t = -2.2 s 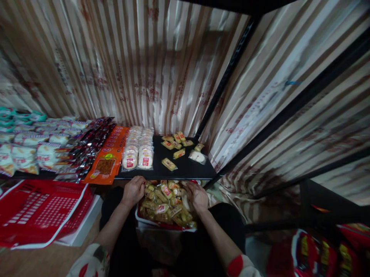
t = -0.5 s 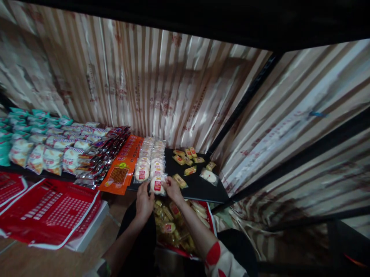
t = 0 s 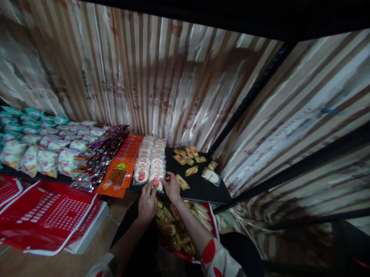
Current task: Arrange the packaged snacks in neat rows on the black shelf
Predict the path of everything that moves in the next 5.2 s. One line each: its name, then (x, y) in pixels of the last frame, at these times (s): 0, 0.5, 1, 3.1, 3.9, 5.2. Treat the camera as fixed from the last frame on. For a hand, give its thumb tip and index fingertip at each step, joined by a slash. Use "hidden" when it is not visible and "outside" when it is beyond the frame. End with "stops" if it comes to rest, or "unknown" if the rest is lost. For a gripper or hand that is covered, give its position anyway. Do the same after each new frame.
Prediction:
round white rice cracker packet: hidden hidden hidden (201, 230) (183, 220) (156, 178)
left hand: (153, 196)/(158, 184) (157, 194)/(158, 184) (158, 191)/(158, 181) outside/(190, 267) (180, 220)/(180, 218) (154, 191)/(157, 183)
right hand: (163, 179)/(166, 174) (162, 181)/(164, 177) (162, 178)/(165, 177) (210, 233)/(205, 227) (192, 210)/(188, 203) (161, 184)/(165, 173)

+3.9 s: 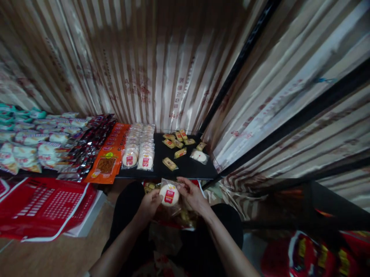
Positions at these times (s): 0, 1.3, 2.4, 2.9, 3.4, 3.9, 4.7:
round white rice cracker packet: (169, 195) (145, 162) (145, 162) (145, 162) (145, 162) (145, 162) (145, 158)
round white rice cracker packet: hidden hidden hidden (186, 192) (165, 195) (144, 181) (130, 164)
left hand: (166, 195)/(167, 194) (143, 174)/(146, 167) (157, 203)/(162, 201) (161, 206)/(162, 205) (163, 196)/(161, 190) (138, 182)/(136, 176) (130, 166)/(123, 158)
right hand: (178, 186)/(175, 180) (150, 167)/(154, 157) (193, 188)/(192, 185) (185, 192)/(182, 190) (173, 191)/(169, 190) (147, 178)/(150, 179) (143, 164)/(142, 156)

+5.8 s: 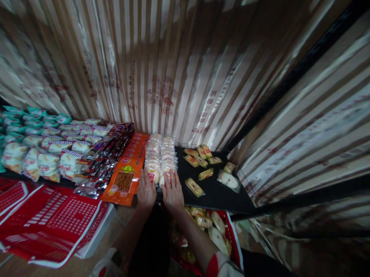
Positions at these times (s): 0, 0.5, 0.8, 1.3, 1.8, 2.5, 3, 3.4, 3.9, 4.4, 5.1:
round white rice cracker packet: hidden hidden hidden (217, 240) (201, 228) (161, 207) (148, 189) (149, 181) stops
left hand: (152, 181)/(146, 169) (156, 189)/(155, 178) (186, 239)/(192, 228) (188, 259)/(197, 253) (189, 237)/(187, 222) (154, 207)/(151, 199) (152, 194)/(142, 181) (152, 187)/(145, 176) (152, 183)/(148, 177) (153, 182)/(148, 175) (155, 195)/(156, 186)
right hand: (164, 185)/(165, 173) (172, 194)/(173, 180) (206, 236)/(204, 228) (219, 241)/(218, 242) (216, 223)/(209, 225) (166, 203)/(168, 201) (153, 186)/(152, 186) (167, 188)/(166, 178) (166, 189)/(167, 178) (166, 188)/(167, 178) (172, 195)/(172, 183)

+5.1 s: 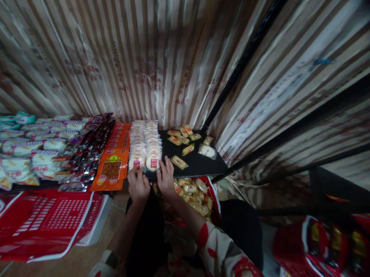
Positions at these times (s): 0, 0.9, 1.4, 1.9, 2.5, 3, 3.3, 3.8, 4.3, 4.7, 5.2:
round white rice cracker packet: hidden (201, 190) (185, 192) (149, 185) (138, 169) (138, 166) (138, 167) (138, 162) stops
left hand: (144, 175)/(143, 167) (176, 207)/(178, 209) (174, 200)/(171, 187) (153, 189)/(141, 177) (143, 171)/(131, 164) (146, 168)/(130, 160) (140, 166)/(131, 158) (145, 162)/(134, 155) stops
right hand: (160, 171)/(159, 162) (206, 189)/(203, 185) (194, 189)/(189, 190) (160, 173)/(156, 169) (155, 168)/(152, 158) (155, 167)/(152, 158) (154, 167)/(152, 158) (154, 167)/(152, 158) (155, 166)/(151, 158) (158, 159)/(160, 149) (153, 155)/(157, 146)

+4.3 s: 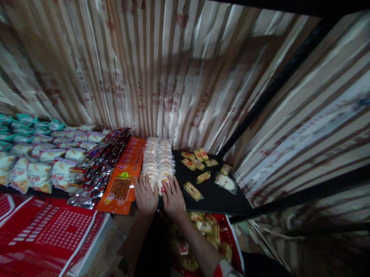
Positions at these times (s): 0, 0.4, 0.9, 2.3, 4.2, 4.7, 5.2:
round white rice cracker packet: (149, 183) (149, 183) (149, 182) (148, 183) (148, 191) stops
right hand: (165, 193)/(162, 182) (169, 184)/(173, 173) (164, 178)/(169, 168) (155, 187)/(153, 175) (152, 187)/(151, 177) stops

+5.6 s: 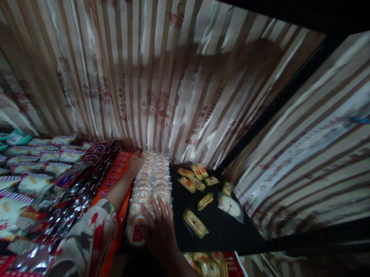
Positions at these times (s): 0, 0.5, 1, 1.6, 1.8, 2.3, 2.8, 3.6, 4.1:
white rice cracker in clear wrapper: (231, 207) (231, 207) (231, 207) (231, 207) (231, 207) (231, 207) (231, 207) (230, 211) (260, 268)
left hand: (145, 153)/(147, 154) (167, 237)/(175, 224) outside outside outside outside outside outside outside

